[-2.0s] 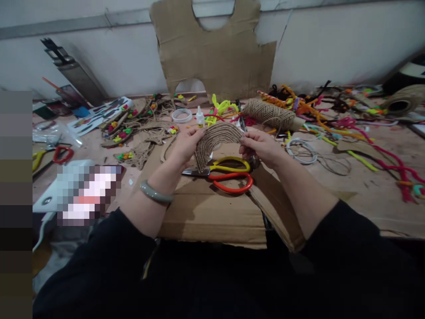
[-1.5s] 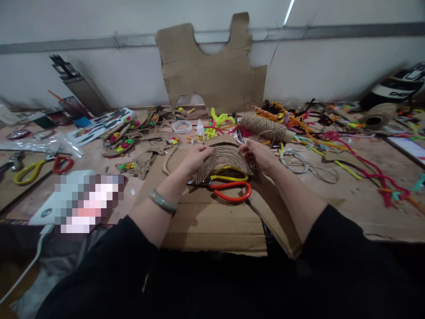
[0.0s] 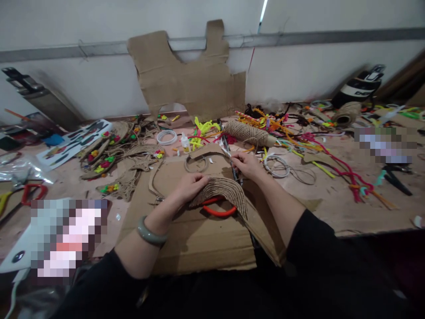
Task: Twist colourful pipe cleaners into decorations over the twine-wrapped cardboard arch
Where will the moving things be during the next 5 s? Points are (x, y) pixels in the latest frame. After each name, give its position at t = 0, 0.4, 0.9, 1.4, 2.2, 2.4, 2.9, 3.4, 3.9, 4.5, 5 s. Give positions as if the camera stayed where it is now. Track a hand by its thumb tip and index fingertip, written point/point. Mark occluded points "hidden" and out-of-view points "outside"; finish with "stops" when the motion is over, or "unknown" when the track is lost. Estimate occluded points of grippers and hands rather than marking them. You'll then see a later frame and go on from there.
twine-wrapped cardboard arch: (222, 187) (222, 189) (221, 191) (220, 190) (221, 191) (220, 191) (221, 193) (223, 195) (215, 195) stops
long pink-red pipe cleaner: hidden hidden hidden hidden hidden hidden hidden hidden hidden (206, 141) (209, 128)
right hand: (230, 160)/(229, 162) (231, 160)/(229, 162) (233, 158)/(229, 156) (234, 159)/(232, 152) (230, 163)/(227, 153) (230, 164)/(226, 156) (229, 164)/(226, 158) (231, 160)/(226, 158) (233, 158)/(229, 156) (213, 142)/(210, 141) (210, 132)/(209, 132)

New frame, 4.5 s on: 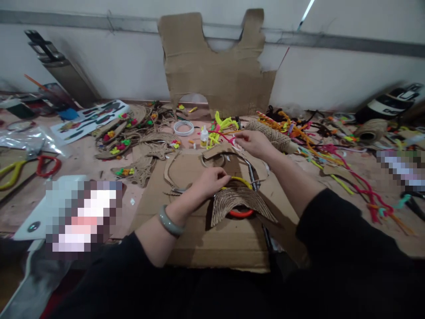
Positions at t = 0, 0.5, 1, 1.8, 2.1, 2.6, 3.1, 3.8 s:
long pink-red pipe cleaner: (227, 137) (229, 124) (311, 80) (254, 142) (251, 147) (251, 149) (246, 151) (274, 166)
left hand: (229, 177)/(227, 182) (228, 175)/(228, 180) (227, 175)/(226, 179) (216, 148)/(220, 162) (228, 162)/(223, 170) (232, 167)/(226, 174) (225, 158)/(219, 161) (232, 167)/(226, 170)
right hand: (235, 139)/(230, 138) (229, 128)/(227, 129) (309, 76)/(308, 75) (260, 142)/(247, 139) (255, 146)/(245, 143) (253, 149)/(244, 148) (249, 152)/(241, 147) (228, 167)/(223, 167)

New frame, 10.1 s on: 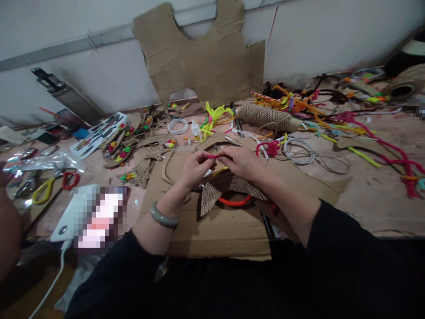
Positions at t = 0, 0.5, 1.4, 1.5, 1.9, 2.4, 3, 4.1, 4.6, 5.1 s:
long pink-red pipe cleaner: (267, 149) (266, 149) (267, 148) (267, 148) (221, 151) (223, 147) (247, 147) (224, 145) (221, 139) (230, 138)
left hand: (215, 160)/(214, 161) (217, 157)/(214, 160) (219, 156)/(216, 160) (219, 157)/(216, 160) (208, 148)/(202, 150) (179, 137)/(187, 140) (181, 139)/(186, 140) (220, 161)/(219, 165) stops
right hand: (220, 158)/(214, 159) (223, 153)/(220, 157) (222, 155)/(219, 158) (223, 154)/(219, 158) (224, 155)/(219, 154) (244, 148)/(236, 145) (292, 157)/(287, 160) (229, 119)/(224, 120) (229, 120)/(229, 120) (256, 67)/(248, 67)

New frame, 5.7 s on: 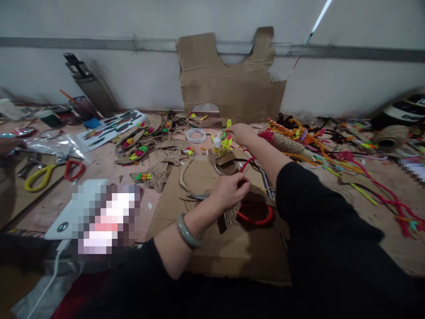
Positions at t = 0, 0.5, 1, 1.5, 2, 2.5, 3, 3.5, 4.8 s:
long pink-red pipe cleaner: (250, 161) (243, 170) (251, 159) (253, 162) (251, 163) (263, 160) stops
green pipe cleaner: hidden hidden (251, 111) (278, 147) (247, 171) (245, 170) (243, 169) (241, 170) (243, 176)
left hand: (248, 184)/(249, 188) (249, 183)/(248, 187) (249, 182)/(248, 187) (247, 176)/(245, 183) (248, 171)/(243, 177) (232, 154)/(227, 163) (228, 151)/(226, 158) (240, 170)/(237, 173) (246, 170)/(242, 174)

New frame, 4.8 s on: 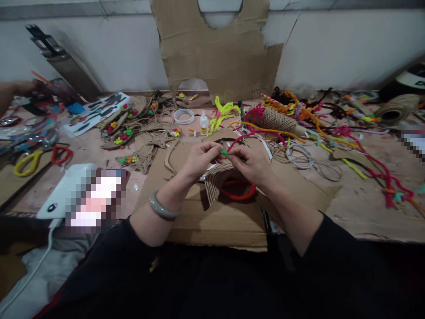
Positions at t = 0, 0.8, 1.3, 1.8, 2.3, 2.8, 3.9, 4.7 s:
green pipe cleaner: (224, 153) (239, 156) (242, 144) (250, 151) (229, 158) (227, 155) (226, 152) (229, 160)
left hand: (226, 146)/(223, 151) (224, 155)/(225, 158) (223, 154)/(219, 157) (235, 170)/(235, 172) (229, 155)/(226, 155) (231, 157)/(225, 153) (225, 150)/(221, 151) (230, 162)/(224, 163)
right hand: (229, 156)/(227, 158) (239, 144)/(233, 150) (250, 142)/(246, 143) (245, 138)/(247, 145) (224, 163)/(228, 162) (228, 160)/(232, 162) (228, 156)/(226, 160) (227, 159)/(227, 156)

